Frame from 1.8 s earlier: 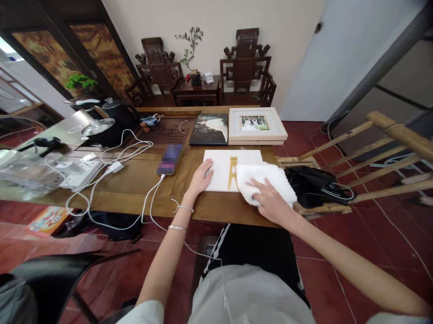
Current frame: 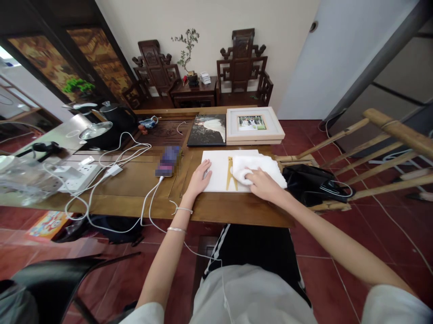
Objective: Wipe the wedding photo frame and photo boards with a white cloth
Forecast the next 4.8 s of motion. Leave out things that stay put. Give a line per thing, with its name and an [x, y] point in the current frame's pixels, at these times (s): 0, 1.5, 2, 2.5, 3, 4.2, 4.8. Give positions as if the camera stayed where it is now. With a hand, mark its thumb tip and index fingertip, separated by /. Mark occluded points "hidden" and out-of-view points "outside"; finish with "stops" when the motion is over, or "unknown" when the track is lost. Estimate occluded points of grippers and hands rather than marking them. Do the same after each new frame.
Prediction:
white folded cloth: [258, 172] [240, 156] [253, 152] [226, 151] [230, 150] [235, 156] [234, 186]
left hand: [211, 171]/[214, 163] [210, 171]/[213, 163] [211, 171]/[213, 163] [211, 171]/[213, 163] [211, 171]/[213, 163] [210, 168]/[213, 162] [206, 164]/[211, 158]
right hand: [255, 184]/[244, 184] [233, 165]/[225, 164] [249, 161]/[241, 161] [215, 157]/[213, 158] [220, 157]/[218, 158] [226, 168]/[218, 164] [231, 202]/[224, 204]

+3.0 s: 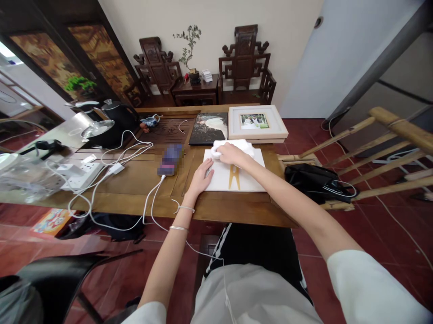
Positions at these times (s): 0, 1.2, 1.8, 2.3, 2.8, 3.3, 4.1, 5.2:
white folded cloth: [233, 149] [237, 155] [236, 185] [235, 154] [237, 149] [270, 181] [262, 148] [266, 166]
left hand: [213, 170]/[215, 162] [212, 167]/[215, 161] [209, 162]/[213, 157] [213, 169]/[216, 161] stops
right hand: [222, 156]/[220, 157] [228, 167]/[220, 162] [233, 201]/[226, 203] [226, 163]/[220, 163] [227, 153]/[222, 153] [273, 199]/[261, 202] [260, 155]/[251, 155] [267, 177]/[256, 176]

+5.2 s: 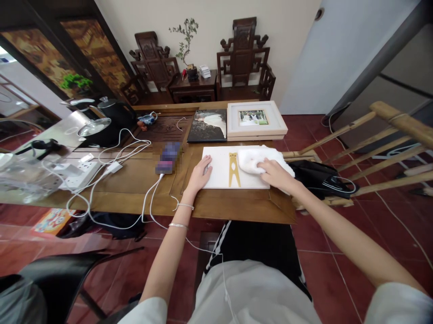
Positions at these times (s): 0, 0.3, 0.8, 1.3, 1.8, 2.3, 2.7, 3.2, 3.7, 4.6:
white folded cloth: [265, 163] [261, 146] [271, 183] [258, 157] [246, 150] [247, 191] [241, 160] [239, 146] [241, 186] [236, 165]
right hand: [266, 174]/[254, 173] [261, 155]/[251, 156] [275, 200]/[262, 203] [252, 163]/[244, 163] [241, 160]/[233, 161] [248, 211]/[236, 213] [236, 172]/[227, 172] [234, 155]/[227, 156] [235, 203]/[226, 205] [230, 183]/[222, 180]

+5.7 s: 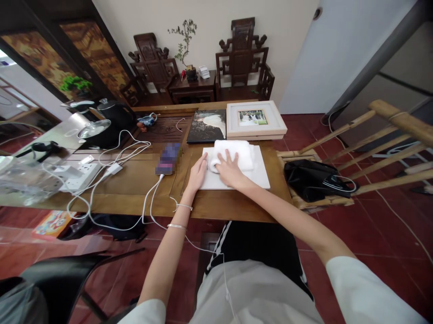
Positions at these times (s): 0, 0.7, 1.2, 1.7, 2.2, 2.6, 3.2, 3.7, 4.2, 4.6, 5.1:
white folded cloth: [233, 156] [239, 161] [218, 147] [262, 154] [267, 176] [259, 146] [270, 186] [260, 156] [262, 167] [263, 177] [253, 150]
left hand: [206, 161]/[209, 154] [212, 165]/[213, 160] stops
right hand: [223, 171]/[216, 168] [233, 175]/[226, 174] [210, 154]/[206, 154] [260, 165]/[251, 165] [272, 194]/[259, 196] [259, 155]/[249, 155] [276, 207]/[263, 210] [258, 168]/[251, 169] [261, 182]/[251, 184] [266, 194]/[254, 197] [251, 161]/[241, 161]

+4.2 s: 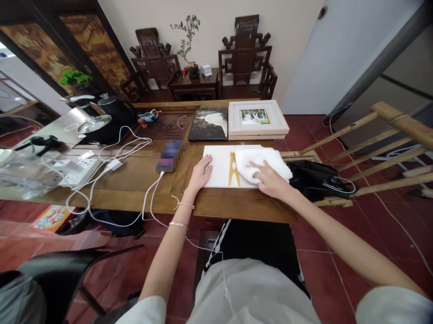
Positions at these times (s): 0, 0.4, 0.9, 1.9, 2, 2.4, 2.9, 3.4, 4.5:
white folded cloth: [262, 167] [264, 176] [254, 149] [248, 153] [245, 156] [244, 186] [241, 153] [241, 177] [229, 155]
left hand: [211, 166]/[215, 159] [211, 166]/[215, 159] [211, 166]/[214, 159] [211, 166]/[215, 159] [211, 166]/[215, 159] [211, 166]/[214, 159] [211, 166]/[214, 159] [211, 166]/[214, 159] [207, 160]/[207, 150]
right hand: [261, 182]/[252, 183] [266, 194]/[254, 196] [252, 161]/[242, 160] [239, 163]/[230, 158] [236, 167]/[228, 163] [239, 205]/[231, 207] [234, 164]/[224, 162] [232, 194]/[225, 194] [220, 170]/[212, 168]

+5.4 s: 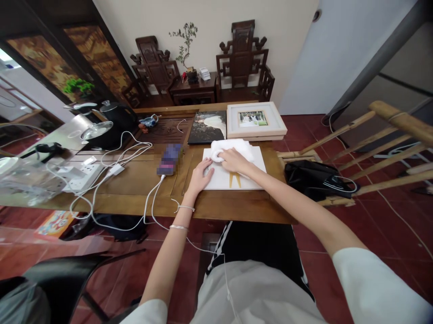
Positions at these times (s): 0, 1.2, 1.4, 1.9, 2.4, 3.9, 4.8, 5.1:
white folded cloth: [231, 151] [265, 170] [260, 154] [264, 173] [259, 158] [224, 150] [268, 176] [261, 156]
right hand: [224, 160]/[217, 160] [267, 187]/[258, 191] [258, 165]/[252, 166] [261, 191]/[250, 190] [254, 168]/[244, 168] [217, 155]/[213, 157] [271, 193]/[260, 195] [254, 164]/[246, 162]

